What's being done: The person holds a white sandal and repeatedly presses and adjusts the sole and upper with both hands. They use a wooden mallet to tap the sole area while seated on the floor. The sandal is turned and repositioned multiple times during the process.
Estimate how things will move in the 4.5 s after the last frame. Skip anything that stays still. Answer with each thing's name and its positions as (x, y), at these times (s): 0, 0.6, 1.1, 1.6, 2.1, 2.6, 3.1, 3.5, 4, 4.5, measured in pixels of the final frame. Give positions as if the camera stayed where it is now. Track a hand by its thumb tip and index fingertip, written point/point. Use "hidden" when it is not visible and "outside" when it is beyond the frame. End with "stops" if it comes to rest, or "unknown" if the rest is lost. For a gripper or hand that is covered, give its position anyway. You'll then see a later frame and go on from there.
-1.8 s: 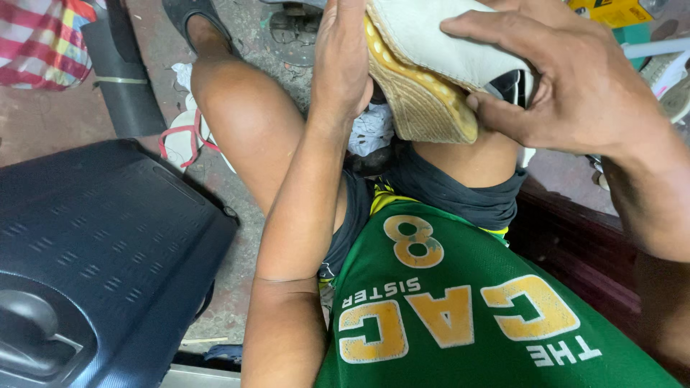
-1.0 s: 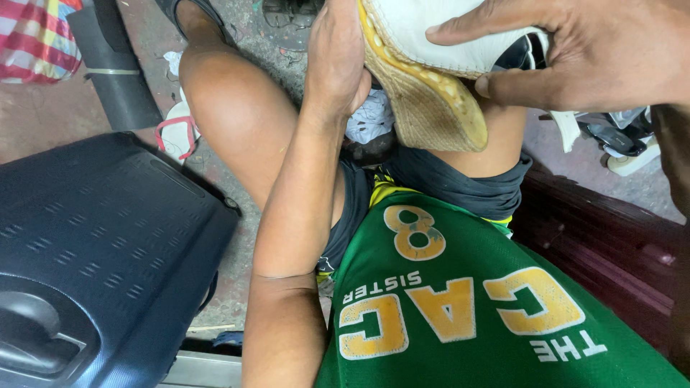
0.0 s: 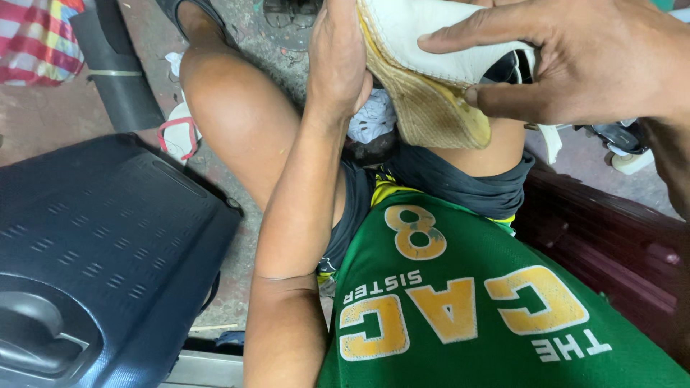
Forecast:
white wedge sandal with woven sole: (431, 71) (431, 72) (425, 70) (431, 78) (427, 76) (428, 55) (399, 140) (386, 141) (379, 156) (357, 177)
left hand: outside outside outside outside outside outside (229, 236)/(331, 126) (167, 217)/(327, 131) (200, 240)/(315, 127) (160, 250)/(269, 163)
right hand: (472, 98)/(428, 42) (472, 97)/(425, 46) (472, 99)/(421, 49) (488, 116)/(435, 56) (492, 117)/(437, 56) (484, 119)/(435, 51) (452, 188)/(427, 198) (432, 186)/(433, 158) (435, 191)/(436, 158) (425, 243)/(415, 199)

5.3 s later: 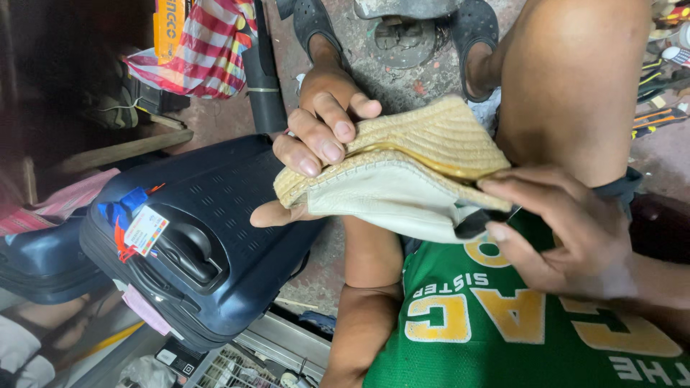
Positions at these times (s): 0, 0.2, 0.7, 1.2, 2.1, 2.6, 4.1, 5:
white wedge sandal with woven sole: (399, 170) (411, 161) (501, 121) (505, 108) (511, 126) (515, 120) (495, 120) (487, 127)
left hand: (250, 223)/(314, 173) (262, 211)/(335, 158) (409, 134)/(448, 98) (437, 135)/(449, 87) (441, 121)/(474, 89) (448, 140)/(471, 101) (438, 140)/(449, 95) (430, 149)/(443, 103)
right hand: (489, 225)/(494, 180) (496, 204)/(498, 170) (575, 130)/(565, 107) (559, 104)/(565, 81) (569, 123)/(574, 114) (572, 108)/(580, 98) (562, 101)/(569, 86) (549, 113)/(559, 107)

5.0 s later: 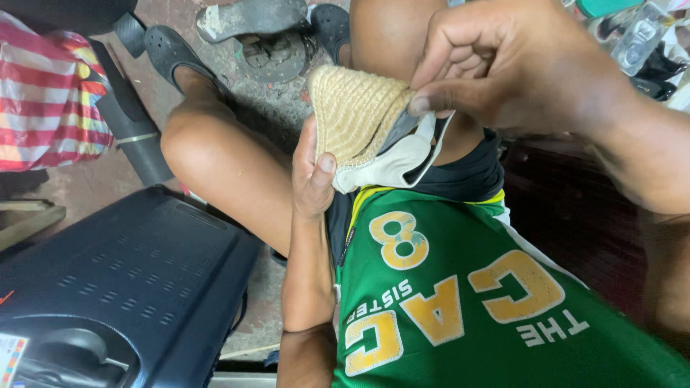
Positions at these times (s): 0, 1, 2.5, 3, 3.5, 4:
white wedge sandal with woven sole: (374, 124) (372, 158) (385, 157) (378, 163) (374, 149) (362, 143)
left hand: (328, 159)/(332, 103) (320, 160)/(354, 112) (329, 160)/(370, 121) (327, 167)/(354, 121) (323, 164)/(341, 120) (384, 204)/(313, 102)
right hand: (420, 101)/(427, 92) (405, 158)/(362, 123) (424, 141)/(375, 138) (423, 162)/(383, 151) (403, 139)/(379, 131) (417, 177)/(397, 162)

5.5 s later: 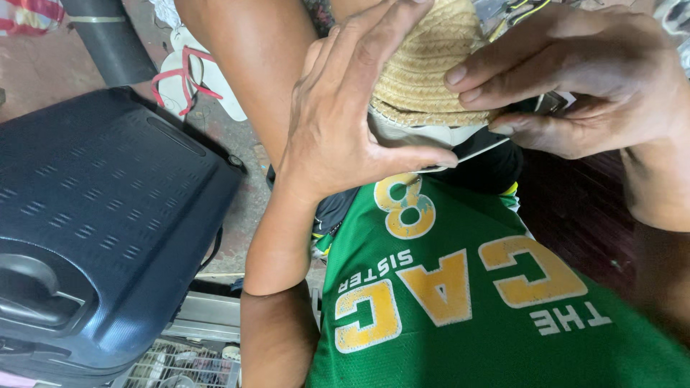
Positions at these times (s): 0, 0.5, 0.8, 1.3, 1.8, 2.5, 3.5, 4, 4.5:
white wedge sandal with woven sole: (426, 92) (449, 69) (446, 67) (444, 67) (451, 70) (457, 66) (413, 114) (426, 129) (447, 191)
left hand: (444, 166)/(408, 16) (392, 159)/(376, 66) (421, 102)/(380, 53) (420, 109)/(388, 51) (430, 117)/(404, 51) (438, 96)/(412, 45) (393, 124)/(377, 68) (359, 166)/(325, 87) (373, 174)/(377, 131)
right hand: (492, 128)/(490, 97) (537, 53)/(519, 22) (520, 49)/(504, 18) (525, 42)/(510, 17) (517, 56)/(514, 27) (502, 100)/(527, 26) (474, 137)/(445, 46) (447, 158)/(442, 64) (446, 177)/(414, 127)

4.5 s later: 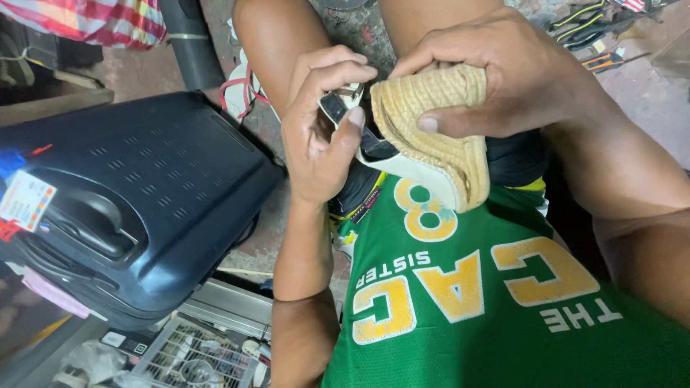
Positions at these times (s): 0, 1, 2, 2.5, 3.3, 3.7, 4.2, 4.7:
white wedge sandal with woven sole: (426, 135) (411, 140) (425, 133) (428, 129) (426, 119) (414, 124) (393, 83) (392, 84)
left hand: (363, 114)/(366, 74) (370, 117)/(367, 103) (393, 125)/(380, 96) (396, 129)/(383, 97) (401, 156)/(371, 91) (399, 167)/(369, 101) (402, 155)/(366, 104) (415, 162)/(390, 113)
right hand: (427, 125)/(401, 81) (404, 120)/(388, 93) (417, 121)/(400, 91) (412, 121)/(400, 92) (424, 142)/(414, 88) (416, 168)/(409, 96) (413, 144)/(399, 89) (423, 146)/(410, 95)

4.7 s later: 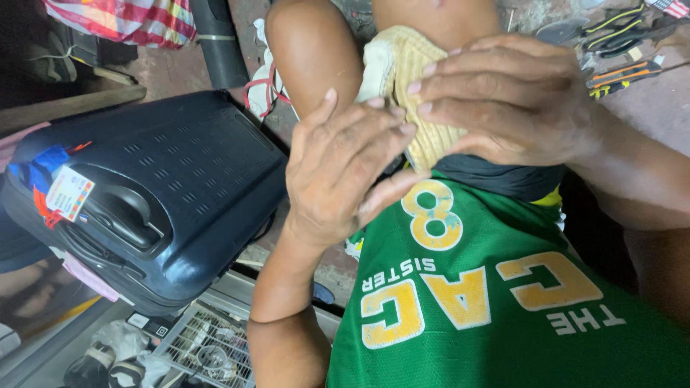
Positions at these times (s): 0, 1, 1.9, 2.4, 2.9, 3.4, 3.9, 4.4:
white wedge sandal with woven sole: (408, 97) (404, 97) (413, 80) (414, 91) (408, 98) (399, 120) (408, 118) (391, 110)
left hand: (428, 177)/(404, 129) (412, 138)/(402, 98) (432, 116)/(422, 84) (334, 134)/(355, 126) (397, 156)/(342, 107) (344, 168)/(360, 167) (360, 177)/(392, 160) (383, 179)/(331, 121)
right hand: (437, 159)/(426, 109) (432, 169)/(429, 101) (446, 131)/(436, 90) (465, 129)/(460, 82) (447, 131)/(454, 78) (413, 189)/(428, 169) (416, 178)/(420, 170) (424, 61)/(424, 52)

